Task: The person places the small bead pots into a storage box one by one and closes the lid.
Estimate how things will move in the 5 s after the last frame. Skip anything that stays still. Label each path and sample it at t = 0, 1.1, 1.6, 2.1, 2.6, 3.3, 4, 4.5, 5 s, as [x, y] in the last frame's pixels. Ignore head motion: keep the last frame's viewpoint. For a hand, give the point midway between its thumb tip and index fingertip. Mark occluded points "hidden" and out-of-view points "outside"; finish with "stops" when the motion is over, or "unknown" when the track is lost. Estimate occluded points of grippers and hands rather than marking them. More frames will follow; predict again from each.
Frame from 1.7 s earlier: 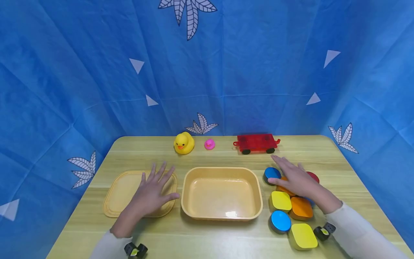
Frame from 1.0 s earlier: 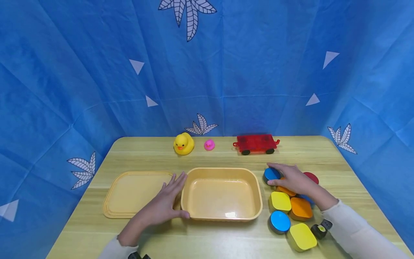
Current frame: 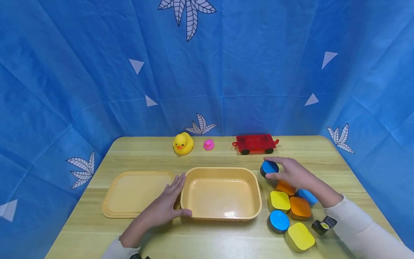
small round blue pot: [270, 169] [235, 172] [218, 177] [204, 183] [199, 185] stops
right hand: [265, 167] [232, 170] [214, 177] [201, 183] [195, 183] [197, 182] [207, 181] [219, 181] [231, 184]

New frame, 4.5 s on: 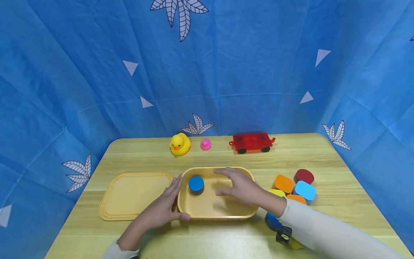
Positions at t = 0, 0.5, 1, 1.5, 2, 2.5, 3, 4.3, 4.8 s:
right hand: [216, 181] [228, 183] [249, 185] [268, 191] [273, 196] [273, 196] [272, 194] [276, 200] [274, 191]

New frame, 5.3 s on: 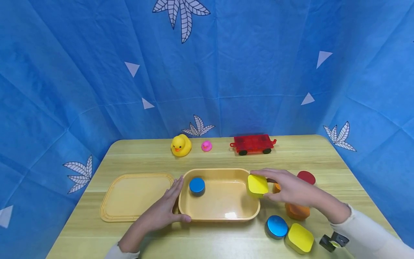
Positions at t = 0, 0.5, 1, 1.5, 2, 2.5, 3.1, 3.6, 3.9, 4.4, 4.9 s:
square yellow pot: [257, 186] [237, 184] [222, 186] [214, 187] stops
right hand: [257, 184] [237, 183] [223, 183] [215, 184] [213, 184] [214, 183] [225, 182] [237, 185] [245, 188] [264, 198] [273, 216]

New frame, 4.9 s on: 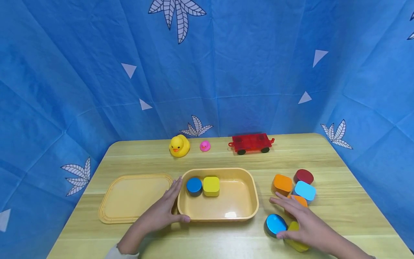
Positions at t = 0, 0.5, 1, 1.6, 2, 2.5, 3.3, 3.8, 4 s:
small round blue pot: [275, 226] [275, 226] [275, 226] [275, 218] [274, 210] [267, 197] [241, 186] [230, 182] [227, 183]
right hand: [271, 214] [270, 224] [271, 224] [270, 215] [270, 207] [264, 196] [240, 185] [227, 180] [225, 182]

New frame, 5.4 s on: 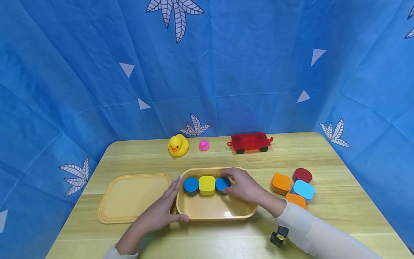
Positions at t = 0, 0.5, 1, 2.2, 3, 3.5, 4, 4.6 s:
square orange pot: [281, 183] [281, 183] [281, 183] [281, 183] [279, 184] [276, 179] [264, 175] [248, 176]
right hand: [223, 180] [229, 176] [244, 172] [276, 177] [277, 180] [274, 176] [262, 173] [247, 173]

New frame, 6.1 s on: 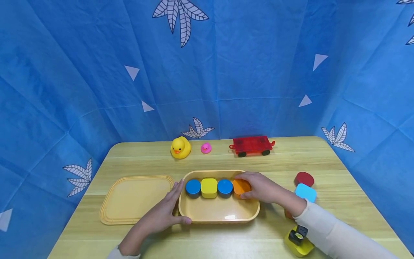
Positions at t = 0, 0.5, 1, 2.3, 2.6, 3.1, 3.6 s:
right hand: [239, 186] [242, 184] [257, 186] [295, 229] [296, 237] [296, 239] [291, 234]

